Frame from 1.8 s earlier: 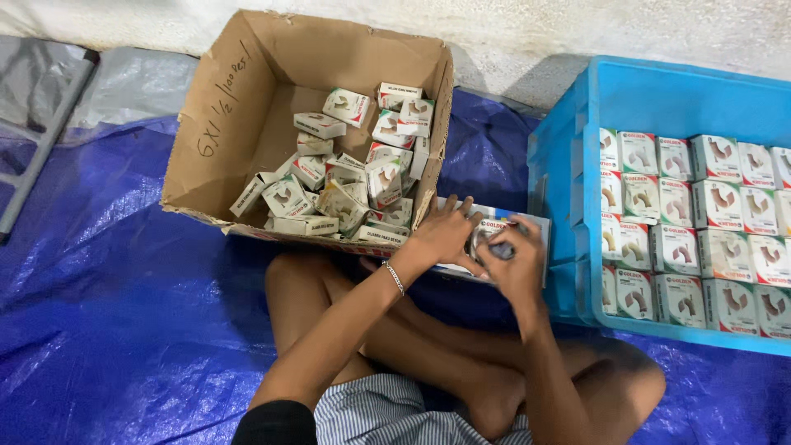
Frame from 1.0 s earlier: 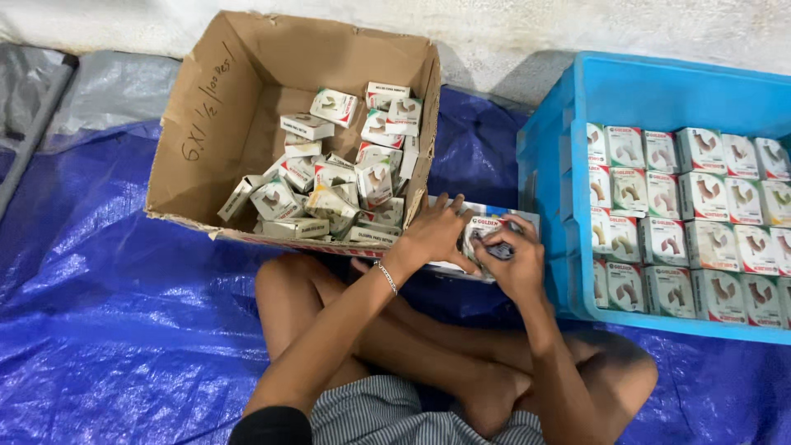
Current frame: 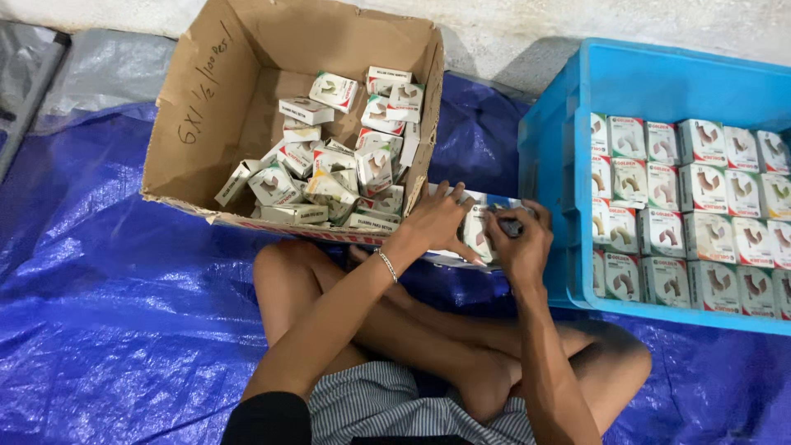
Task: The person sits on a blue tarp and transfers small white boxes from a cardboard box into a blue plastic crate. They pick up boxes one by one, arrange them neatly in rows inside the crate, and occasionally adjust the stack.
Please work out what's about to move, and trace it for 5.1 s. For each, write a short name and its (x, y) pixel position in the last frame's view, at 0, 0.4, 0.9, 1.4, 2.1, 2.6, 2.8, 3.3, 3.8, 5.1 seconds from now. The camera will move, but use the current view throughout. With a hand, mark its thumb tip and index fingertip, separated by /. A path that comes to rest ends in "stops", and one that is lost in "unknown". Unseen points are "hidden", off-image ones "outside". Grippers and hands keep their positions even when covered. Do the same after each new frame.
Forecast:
dark blue-gray wiping cloth: (509, 227) (508, 223) (508, 223) (515, 230) (497, 224) (509, 225) (490, 248) (488, 246) (492, 235) (510, 242)
right hand: (489, 217)/(499, 216) (487, 214)/(500, 210) (488, 214)/(501, 199) (494, 217)/(506, 206) (477, 215)/(490, 205) (490, 217)/(503, 207) (469, 239)/(478, 232) (466, 235)/(478, 227) (473, 225)/(483, 220) (491, 234)/(503, 227)

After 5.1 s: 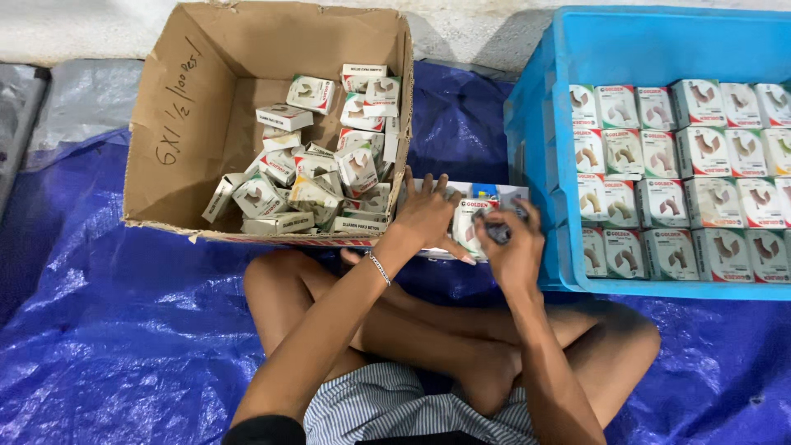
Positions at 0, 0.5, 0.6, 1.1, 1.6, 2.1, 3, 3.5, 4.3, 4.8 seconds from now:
small white product box: (472, 224) (473, 223) (471, 226) (471, 226) (463, 217) (459, 222) (448, 217) stops
dark blue-gray wiping cloth: (497, 231) (494, 240) (500, 217) (505, 236) (475, 235) (506, 226) (478, 235) (489, 202) (488, 206) (488, 225)
left hand: (467, 257)/(458, 197) (467, 257)/(457, 198) (469, 258)/(457, 197) (468, 259)/(457, 200) (454, 253)/(445, 198) (461, 248)/(464, 188) (434, 245)/(455, 199) (432, 246)/(451, 192) (428, 244)/(444, 190) (426, 241)/(444, 190)
right hand: (477, 225)/(488, 217) (472, 228)/(482, 223) (475, 211)/(488, 202) (482, 230)/(493, 221) (450, 233)/(460, 200) (485, 212)/(499, 202) (473, 237)/(484, 211) (477, 191)/(481, 183) (476, 194)/(477, 190) (473, 211)/(474, 208)

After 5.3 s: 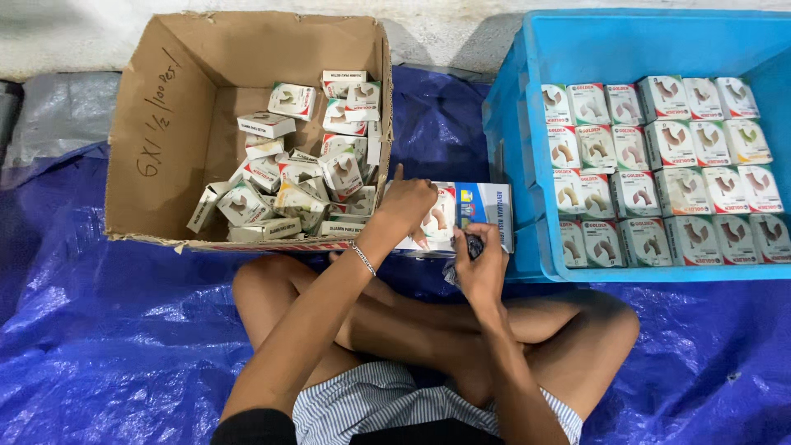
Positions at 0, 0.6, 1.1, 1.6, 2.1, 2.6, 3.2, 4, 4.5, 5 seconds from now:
dark blue-gray wiping cloth: (467, 251) (468, 240) (471, 195) (473, 242) (483, 210) (476, 197) (475, 202) (476, 196) (477, 211) (462, 242)
left hand: (412, 240)/(429, 190) (415, 242)/(430, 192) (412, 238)/(428, 189) (423, 236)/(424, 184) (437, 224)/(433, 190) (433, 233)/(422, 196) (430, 231)/(424, 199) (434, 234)/(426, 204) stops
right hand: (461, 230)/(470, 227) (460, 219)/(468, 220) (460, 183)/(465, 183) (464, 225)/(469, 222) (470, 194)/(473, 197) (471, 184)/(476, 181) (469, 194)/(465, 192) (466, 185)/(468, 185) (465, 198)/(468, 200) (454, 221)/(462, 219)

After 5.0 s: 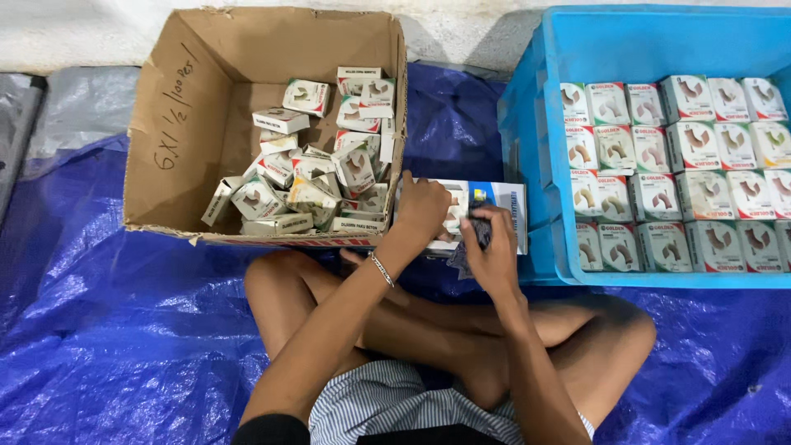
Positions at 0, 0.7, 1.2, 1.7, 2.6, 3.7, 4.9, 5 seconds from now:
dark blue-gray wiping cloth: (473, 241) (490, 204) (482, 235) (479, 239) (474, 250) (491, 206) (480, 204) (480, 205)
left hand: (445, 232)/(438, 207) (449, 247)/(449, 186) (445, 246)/(446, 183) (447, 246)/(447, 183) (446, 246)/(449, 181) (427, 225)/(455, 196) (444, 242)/(442, 190) (444, 241)/(441, 191)
right hand: (465, 220)/(473, 217) (480, 186)/(485, 183) (476, 211)/(475, 211) (474, 215)/(477, 216) (472, 229)/(478, 218) (484, 193)/(492, 189) (474, 192)/(478, 188) (474, 192)/(478, 191)

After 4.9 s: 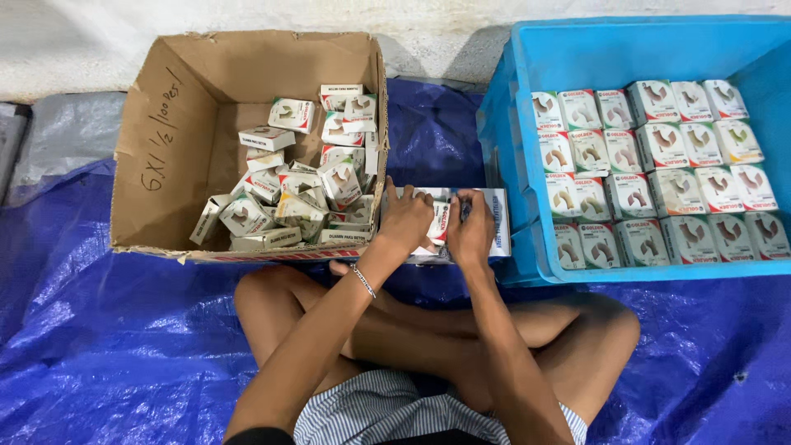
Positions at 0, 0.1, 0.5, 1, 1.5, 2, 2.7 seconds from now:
dark blue-gray wiping cloth: (463, 210) (463, 212) (459, 236) (459, 253) (459, 209) (468, 254) (462, 251)
left hand: (431, 249)/(426, 199) (431, 249)/(425, 200) (431, 250)/(424, 202) (431, 250)/(424, 201) (430, 248)/(426, 202) (432, 242)/(431, 198) (418, 207)/(422, 195)
right hand: (456, 199)/(460, 196) (457, 200)/(460, 198) (454, 222)/(460, 210) (447, 235)/(457, 229) (448, 197)/(454, 192) (451, 234)/(457, 232) (468, 219)/(464, 218)

